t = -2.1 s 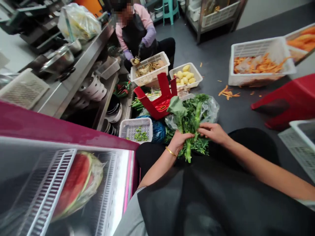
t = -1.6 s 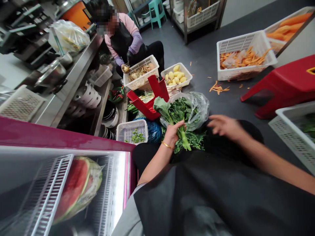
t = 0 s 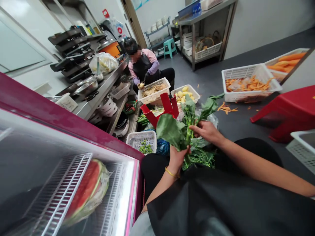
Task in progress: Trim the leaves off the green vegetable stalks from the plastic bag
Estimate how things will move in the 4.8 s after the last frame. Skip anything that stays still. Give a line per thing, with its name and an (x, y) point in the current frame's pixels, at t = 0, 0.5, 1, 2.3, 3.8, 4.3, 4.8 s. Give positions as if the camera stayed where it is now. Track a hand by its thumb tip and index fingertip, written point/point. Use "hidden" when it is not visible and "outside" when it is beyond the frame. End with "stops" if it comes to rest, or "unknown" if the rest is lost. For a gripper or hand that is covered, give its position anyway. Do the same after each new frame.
leafy green vegetable stalks: (172, 134) (166, 140) (171, 139) (168, 140) (174, 140) (176, 138) (191, 130)
long green vegetable stalk: (190, 125) (176, 131) (188, 135) (179, 135) (191, 131) (187, 138) (206, 141)
left hand: (189, 144)/(186, 144) (175, 147)/(175, 145) (187, 152)/(185, 148) (176, 146)/(179, 151) (190, 151)/(186, 151) (181, 148)/(187, 149) (202, 146)/(202, 144)
right hand: (188, 127)/(193, 133) (202, 157)/(206, 154) (187, 133)/(191, 138) (191, 136)/(187, 137) (189, 126)/(195, 135) (196, 126)/(191, 128) (210, 132)/(211, 137)

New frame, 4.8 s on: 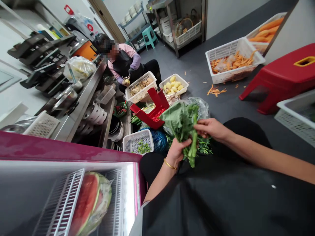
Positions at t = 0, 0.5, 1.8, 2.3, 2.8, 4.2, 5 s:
leafy green vegetable stalks: (178, 126) (175, 130) (153, 137) (158, 138) (153, 140) (161, 140) (156, 140)
thick green vegetable stalk: hidden hidden (173, 130) (174, 133) (166, 135) (172, 139) (172, 137)
left hand: (190, 141)/(191, 138) (179, 129)/(184, 130) (173, 142)/(173, 142) (171, 143)/(177, 143) (166, 144)/(171, 139) (170, 145)/(179, 146) (173, 144)/(173, 147)
right hand: (197, 124)/(199, 129) (192, 141)/(190, 131) (177, 131)/(178, 135) (179, 131)/(182, 139) unknown

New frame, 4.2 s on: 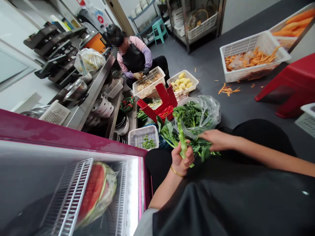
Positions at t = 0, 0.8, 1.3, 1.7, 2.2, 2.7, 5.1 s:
leafy green vegetable stalks: (170, 136) (164, 135) (165, 136) (172, 136) (161, 135) (161, 133) (186, 126)
thick green vegetable stalk: (182, 136) (181, 133) (186, 134) (189, 135) (181, 140) (178, 146) hidden
left hand: (179, 141)/(188, 143) (182, 140)/(181, 144) (183, 141)/(186, 143) (185, 145)/(194, 146) (181, 144)/(180, 140) (177, 143)/(177, 141) (187, 134)/(187, 135)
right hand: (201, 147)/(196, 140) (184, 140)/(193, 142) (188, 138)/(192, 139) (191, 123)/(191, 124) (182, 130)/(186, 131) (181, 122)/(186, 123) (188, 131)/(195, 135)

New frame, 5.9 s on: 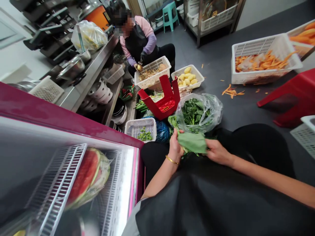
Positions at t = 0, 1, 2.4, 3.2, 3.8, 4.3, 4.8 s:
leafy green vegetable stalks: hidden (187, 133) (192, 135) (188, 123) (175, 131) (184, 132) (175, 133)
right hand: (197, 145)/(201, 150) (190, 131)/(193, 133) (193, 136)/(197, 138) (189, 118)/(193, 119) (184, 143)/(189, 144) (185, 126)/(186, 127) (162, 119)/(166, 119)

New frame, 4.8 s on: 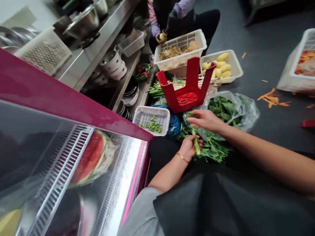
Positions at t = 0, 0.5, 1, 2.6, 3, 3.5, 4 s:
leafy green vegetable stalks: (194, 136) (258, 114) hidden hidden hidden hidden hidden
large bunch of leafy green stalks: hidden hidden hidden (244, 115) (215, 112) (226, 106) (210, 146)
clear plastic bag of greens: (228, 113) (228, 113) (226, 110) (257, 123) stops
left hand: (195, 133)/(198, 136) (237, 121)/(243, 121) (200, 105)/(198, 107) (234, 119)/(232, 108) (230, 135)/(219, 113) (234, 122)/(232, 109) (217, 152)/(218, 149)
right hand: (189, 118)/(191, 118) (251, 120)/(254, 126) unknown

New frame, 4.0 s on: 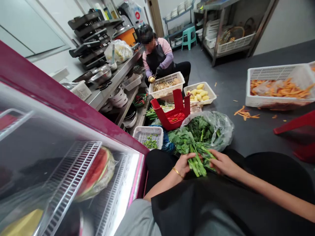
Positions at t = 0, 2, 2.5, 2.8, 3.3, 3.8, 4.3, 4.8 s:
large bunch of leafy green stalks: (192, 151) (180, 138) (184, 142) (187, 141) (193, 145) (192, 145) (191, 144) (202, 142)
left hand: (196, 154)/(198, 153) (186, 141)/(190, 139) (189, 141)/(192, 143) (189, 141)/(196, 144) (191, 145)/(200, 148) unknown
right hand: (210, 157)/(207, 154) (212, 168)/(219, 166) (198, 144)/(197, 148) (202, 145)/(201, 139) (208, 148)/(202, 144) (200, 152)/(203, 153) (203, 137)/(198, 140) (213, 147)/(210, 146)

